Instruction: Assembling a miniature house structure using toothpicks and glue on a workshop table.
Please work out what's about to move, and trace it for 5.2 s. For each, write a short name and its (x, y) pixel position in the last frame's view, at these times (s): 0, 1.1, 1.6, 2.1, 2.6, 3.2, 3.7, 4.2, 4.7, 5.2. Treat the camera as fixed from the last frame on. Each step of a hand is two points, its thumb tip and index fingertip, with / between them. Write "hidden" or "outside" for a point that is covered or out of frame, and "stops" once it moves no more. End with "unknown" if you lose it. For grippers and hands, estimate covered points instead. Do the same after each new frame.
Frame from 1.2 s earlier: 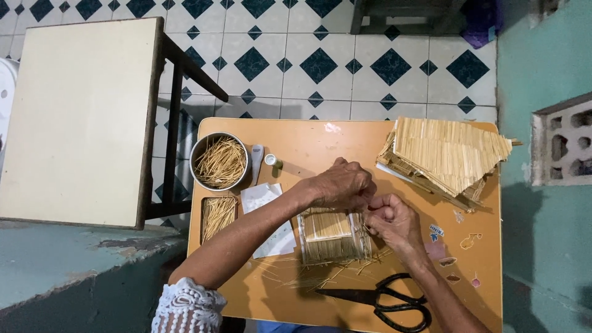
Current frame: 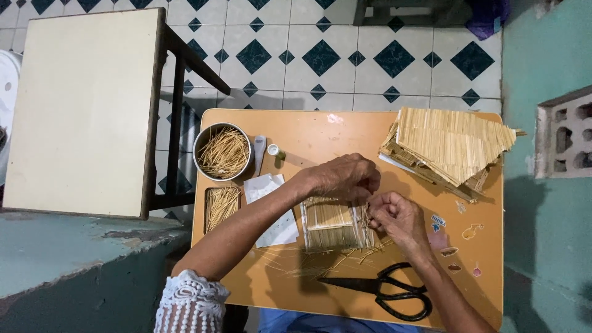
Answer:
thin wooden toothpick: hidden hidden hidden hidden hidden hidden hidden (205, 174) (345, 228) (387, 209)
left hand: (366, 199)/(371, 193) (208, 220)/(204, 211) (221, 210)/(216, 208) (219, 214)/(215, 212) (226, 159)/(218, 156) (220, 164)/(211, 162) (211, 170)/(205, 173) (210, 172)/(208, 174) (335, 241)/(342, 244) (335, 240)/(341, 233)
right hand: (374, 213)/(374, 204) (419, 226)/(412, 217) (407, 228)/(398, 222) (406, 229)/(397, 223) (404, 232)/(393, 228) (399, 239)/(389, 233) (393, 238)/(383, 233) (400, 232)/(389, 227) (359, 222)/(351, 216) (399, 207)/(394, 207)

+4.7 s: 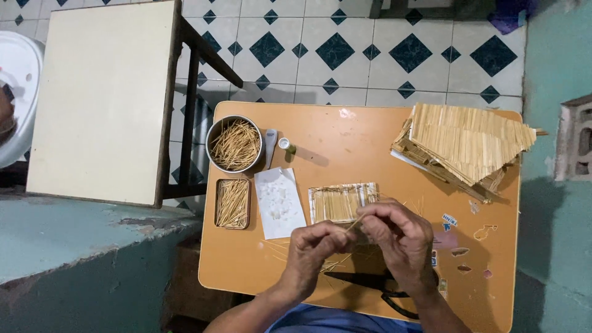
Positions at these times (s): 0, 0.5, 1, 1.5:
thin wooden toothpick: (354, 224) (397, 207) (380, 197) (376, 194)
left hand: (344, 236)/(351, 240) (344, 236)/(350, 229) (314, 240)/(302, 205) (361, 199)/(365, 193)
right hand: (369, 219)/(361, 213) (411, 206)/(405, 205) (387, 203)/(385, 198) (386, 196)/(385, 193)

